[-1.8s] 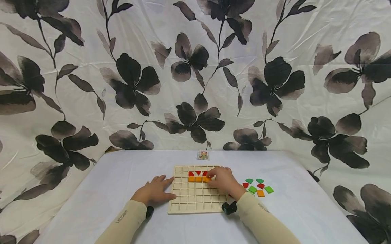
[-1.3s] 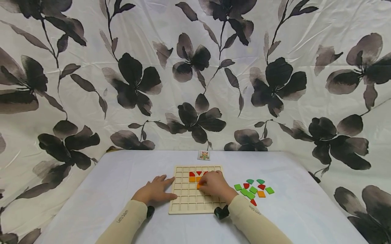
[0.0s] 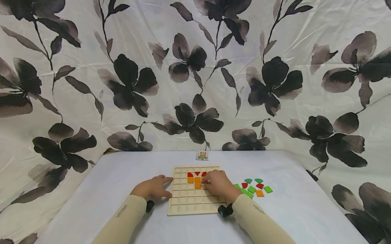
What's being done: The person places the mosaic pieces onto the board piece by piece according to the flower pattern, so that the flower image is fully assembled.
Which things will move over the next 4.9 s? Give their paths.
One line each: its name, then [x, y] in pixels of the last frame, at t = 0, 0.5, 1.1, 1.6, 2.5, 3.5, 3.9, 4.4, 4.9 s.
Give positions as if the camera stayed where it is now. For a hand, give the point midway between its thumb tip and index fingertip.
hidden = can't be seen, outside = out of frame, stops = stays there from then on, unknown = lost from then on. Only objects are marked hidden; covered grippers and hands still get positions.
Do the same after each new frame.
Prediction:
teal quarter-circle tile: [248, 181] [248, 181] [248, 180] [248, 180] [229, 178] [210, 181] [206, 184] [204, 183] hidden
right hand: [197, 183] [230, 175] [240, 180] [241, 180] [220, 178] [202, 182] [199, 185] [197, 184] [197, 183]

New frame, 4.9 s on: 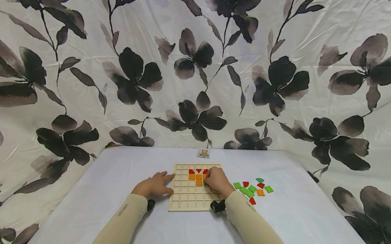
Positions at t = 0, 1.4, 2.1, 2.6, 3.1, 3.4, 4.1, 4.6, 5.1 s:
teal quarter-circle tile: [260, 180] hidden hidden hidden [229, 174] [212, 177] [194, 182] [191, 183] [193, 185]
right hand: [199, 180] [254, 181] [251, 179] [249, 178] [221, 175] [205, 177] [188, 183] stops

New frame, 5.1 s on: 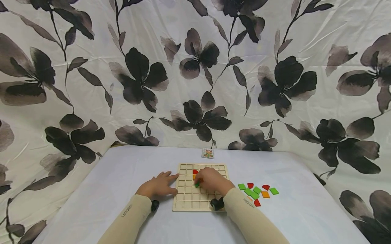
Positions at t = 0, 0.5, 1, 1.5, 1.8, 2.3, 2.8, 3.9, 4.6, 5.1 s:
light green square tile: [242, 186] [242, 186] [242, 186] [242, 186] [242, 186] [242, 186] [242, 186] [205, 191] stops
right hand: [192, 183] [190, 184] [189, 183] [192, 180] [210, 175] [237, 181] [235, 187] [199, 190] [200, 189] [222, 183]

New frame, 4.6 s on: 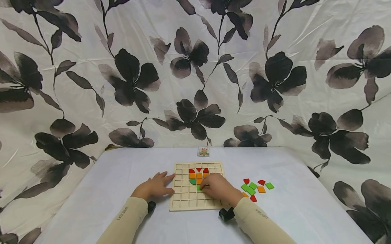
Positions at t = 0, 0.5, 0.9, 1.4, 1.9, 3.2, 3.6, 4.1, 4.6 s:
red quarter-circle tile: [233, 191] [233, 191] [233, 191] [233, 190] [219, 185] [208, 188] stops
right hand: [196, 188] [218, 181] [226, 189] [227, 190] [212, 186] [202, 186] [213, 180] [235, 175] [241, 182]

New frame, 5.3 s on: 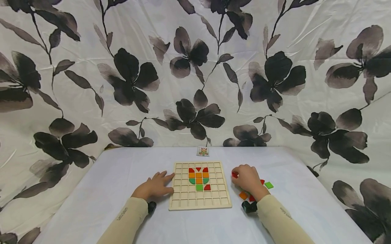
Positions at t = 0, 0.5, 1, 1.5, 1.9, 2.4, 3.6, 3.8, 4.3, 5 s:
red quarter-circle tile: [235, 175] [213, 176] [197, 183] [193, 186] stops
light green square tile: [245, 186] [245, 186] [245, 186] [245, 186] [245, 186] [245, 186] [245, 186] [243, 185] [241, 183] [223, 182]
right hand: [226, 175] [205, 176] [189, 183] [186, 188] [184, 188] [188, 185] [237, 183] [239, 187] [234, 184] [216, 183]

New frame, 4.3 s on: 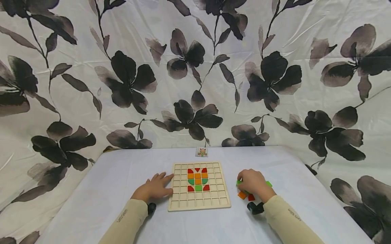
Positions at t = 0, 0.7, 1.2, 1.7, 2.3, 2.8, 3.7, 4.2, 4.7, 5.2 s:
light green square tile: [239, 182] [222, 182] [213, 187] stops
light green square tile: [251, 184] [251, 184] [251, 184] [251, 184] [251, 184] hidden hidden hidden [238, 176] [221, 177]
right hand: [233, 184] [214, 183] [206, 187] [207, 188] [210, 183] [223, 178] [243, 184] [242, 184] [228, 177] [210, 180]

